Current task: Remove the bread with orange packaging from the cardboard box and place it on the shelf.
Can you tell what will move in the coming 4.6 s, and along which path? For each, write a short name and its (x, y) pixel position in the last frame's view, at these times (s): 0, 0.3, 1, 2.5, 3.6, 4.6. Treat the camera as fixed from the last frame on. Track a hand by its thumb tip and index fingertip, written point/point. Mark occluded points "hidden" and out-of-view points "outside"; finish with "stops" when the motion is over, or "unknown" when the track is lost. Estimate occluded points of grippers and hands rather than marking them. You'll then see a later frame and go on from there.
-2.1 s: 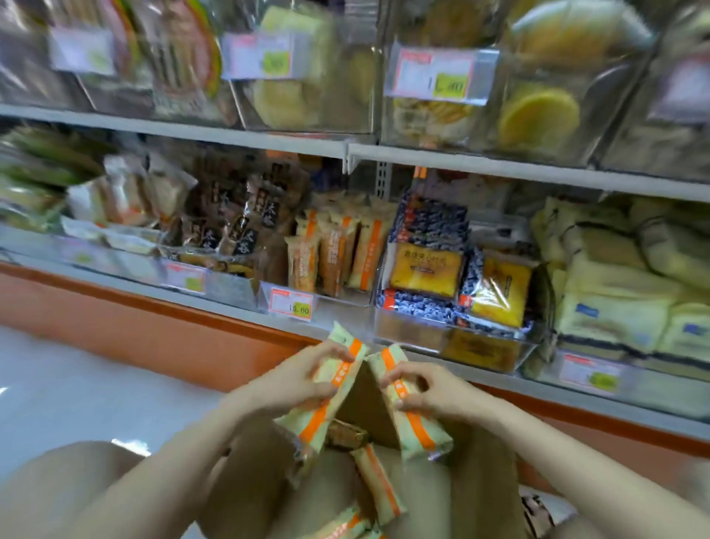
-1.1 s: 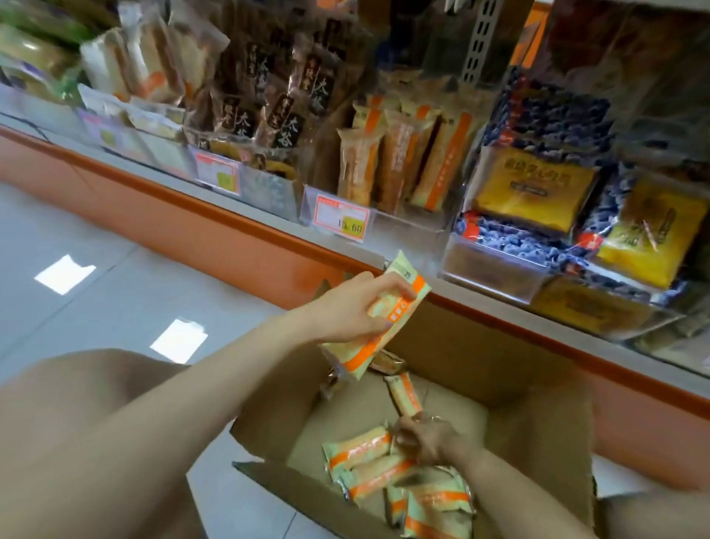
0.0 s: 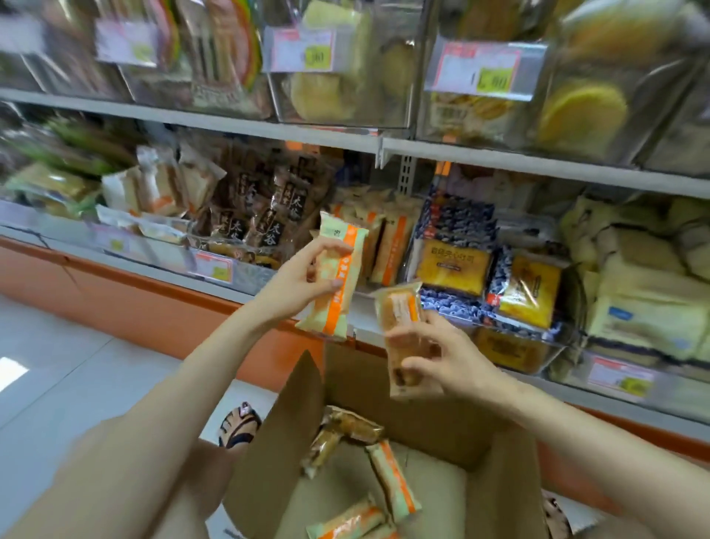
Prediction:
orange-striped bread packet: (335, 278) (347, 236) (356, 269) (361, 264) (358, 274) (355, 269)
orange-striped bread packet: (405, 340) (386, 242) (383, 265) (388, 269) (382, 273) (387, 264)
left hand: (344, 282)/(353, 253) (352, 239)/(359, 207) (343, 262)/(363, 249) (351, 272)/(359, 231) (356, 276)/(365, 252) (345, 469)/(350, 469)
right hand: (400, 362)/(385, 339) (374, 257)/(366, 232) (389, 247)/(377, 240) (379, 270)/(370, 276) (374, 272)/(362, 265) (403, 468)/(391, 459)

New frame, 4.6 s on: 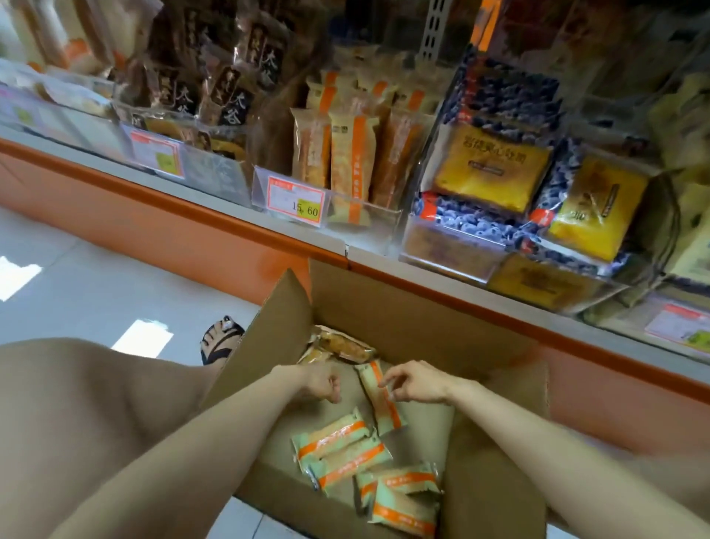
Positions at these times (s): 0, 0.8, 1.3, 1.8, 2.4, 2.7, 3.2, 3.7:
orange-striped bread packet: (330, 438) (329, 431) (328, 428) (302, 354) (331, 89) (345, 115) (336, 148) (348, 174)
orange-striped bread packet: (380, 397) (373, 390) (383, 402) (410, 368) (399, 92) (393, 107) (387, 133) (385, 179)
right hand: (393, 399)/(380, 388) (369, 412)/(358, 397) (380, 419)/(357, 399) (388, 356)/(370, 335) (386, 114)/(369, 66) (378, 120)/(370, 69) (385, 132)/(367, 114) (384, 146)/(370, 102)

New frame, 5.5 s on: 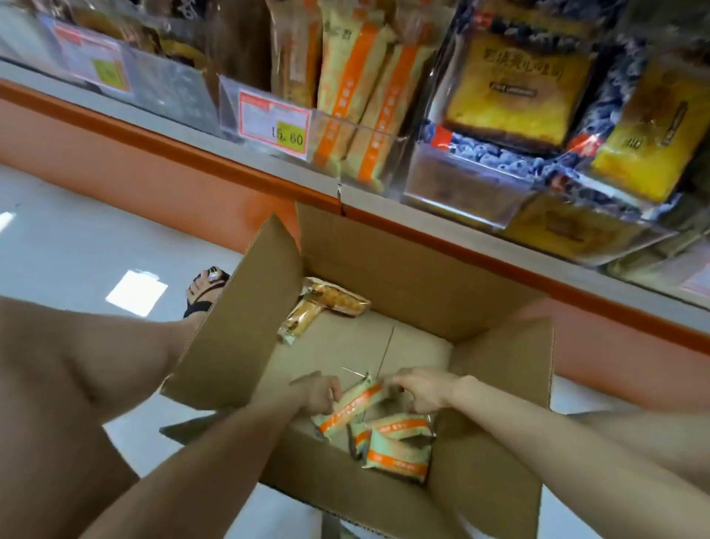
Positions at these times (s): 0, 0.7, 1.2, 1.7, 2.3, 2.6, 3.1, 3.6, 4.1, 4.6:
orange-striped bread packet: (348, 408) (343, 393) (339, 382) (312, 322) (254, 15) outside (298, 36) (292, 58) (300, 72) (300, 87)
orange-striped bread packet: (393, 428) (399, 416) (404, 407) (432, 348) (438, 63) outside (369, 29) (379, 40) (383, 89) (386, 103)

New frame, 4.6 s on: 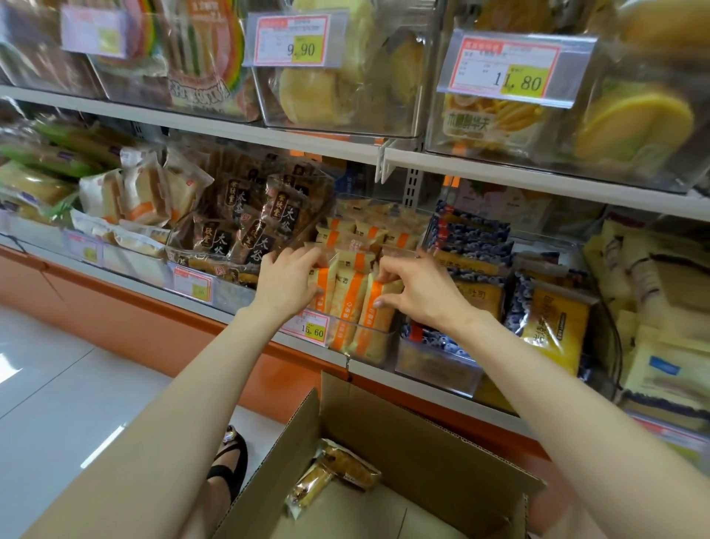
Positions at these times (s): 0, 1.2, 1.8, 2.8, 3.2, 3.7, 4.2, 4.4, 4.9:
orange-striped bread packet: (321, 289) (323, 285) (320, 284) (318, 271) stops
clear-fronted bread packet: (308, 488) (308, 488) (308, 488) (308, 488) (308, 488) (314, 474) (329, 481) (327, 482) (316, 496)
clear-fronted bread packet: (349, 465) (349, 465) (349, 465) (349, 465) (349, 465) (337, 460) (353, 508) (366, 518) (378, 513)
left hand: (324, 286)/(320, 259) (320, 301)/(321, 251) (317, 280)/(316, 238) (338, 400)/(342, 381) (315, 492)/(318, 474) (323, 501)/(333, 484) (321, 515)/(331, 497) (328, 511)/(338, 481) (326, 506)/(335, 490)
right hand: (370, 300)/(380, 282) (373, 299)/(367, 255) (368, 303)/(382, 249) (371, 452)/(355, 421) (379, 508)/(362, 475) (355, 492)/(336, 465) (353, 527)/(340, 506) (348, 536)/(357, 518) (380, 536)/(362, 496)

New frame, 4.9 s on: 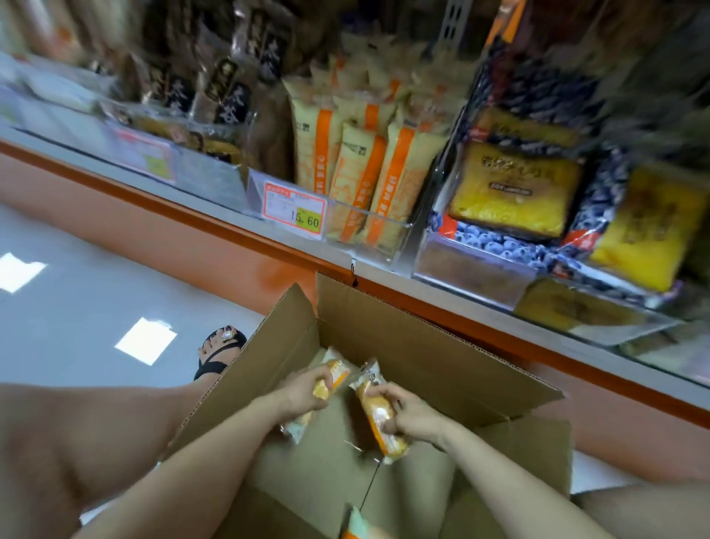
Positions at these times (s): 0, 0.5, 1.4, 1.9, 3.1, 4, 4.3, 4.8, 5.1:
clear-fronted bread packet: (316, 395) (299, 308) (310, 134) (312, 162) (292, 158) stops
clear-fronted bread packet: (379, 412) (413, 322) (365, 164) (361, 185) (351, 187) stops
orange-striped bread packet: (364, 527) (364, 527) (364, 527) (364, 527) (364, 527) outside outside (390, 433) (426, 310)
left hand: (326, 403)/(336, 390) (320, 305)/(350, 267) (304, 145)/(330, 126) (310, 165)/(334, 107) (345, 269)/(359, 241) (376, 399)/(386, 379) (380, 388)/(387, 369) (364, 325)/(375, 311) (368, 214)/(382, 239)
right hand: (381, 433)/(364, 397) (406, 358)/(383, 289) (362, 173)/(344, 148) (395, 161)/(361, 107) (389, 308)/(361, 286) outside/(355, 526) outside/(346, 537) (366, 435)/(350, 393) (388, 286)/(396, 251)

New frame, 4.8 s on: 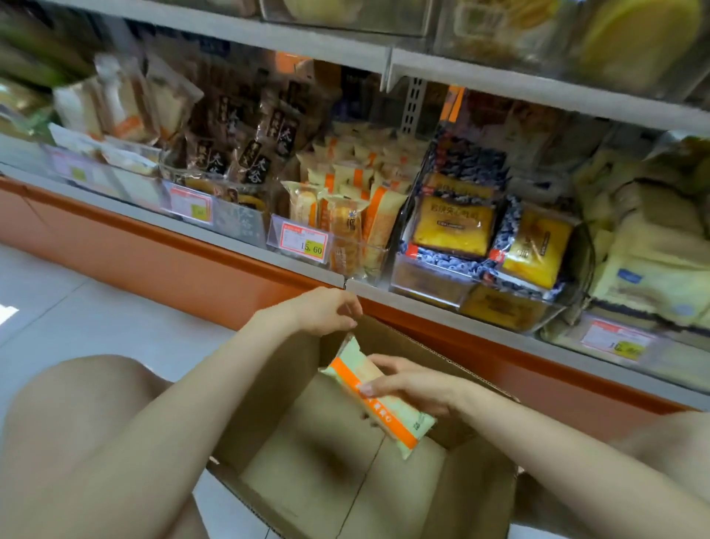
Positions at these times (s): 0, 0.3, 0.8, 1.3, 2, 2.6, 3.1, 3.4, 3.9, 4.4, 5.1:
orange-striped bread packet: (380, 220) (380, 220) (380, 220) (380, 220) (380, 220) (380, 220) (380, 220) (380, 220) (380, 220) (385, 207) (397, 178)
clear-fronted bread packet: (344, 231) (344, 231) (344, 231) (344, 231) (344, 231) (343, 224) (342, 217) (346, 226) stops
orange-striped bread packet: (378, 396) (401, 292) (370, 210) (383, 203) (398, 173) (382, 195) (377, 212) (375, 229) stops
left hand: (357, 320)/(364, 312) (360, 239)/(368, 256) (371, 240)/(367, 221) (381, 244)/(361, 210) (352, 206)/(339, 187) (328, 220)/(327, 199) (336, 185)/(338, 175) (336, 211)/(338, 201) (346, 206)/(342, 189) (375, 218)/(373, 204) (369, 168)/(369, 180)
right hand: (362, 392)/(348, 373) (373, 282)/(377, 263) (360, 197)/(364, 187) (372, 184)/(398, 162) (398, 178)/(425, 140) (383, 193)/(395, 155) (369, 208)/(379, 175) (370, 221)/(382, 203) (368, 210)/(371, 206) (390, 182)/(398, 187) (433, 140)/(433, 136)

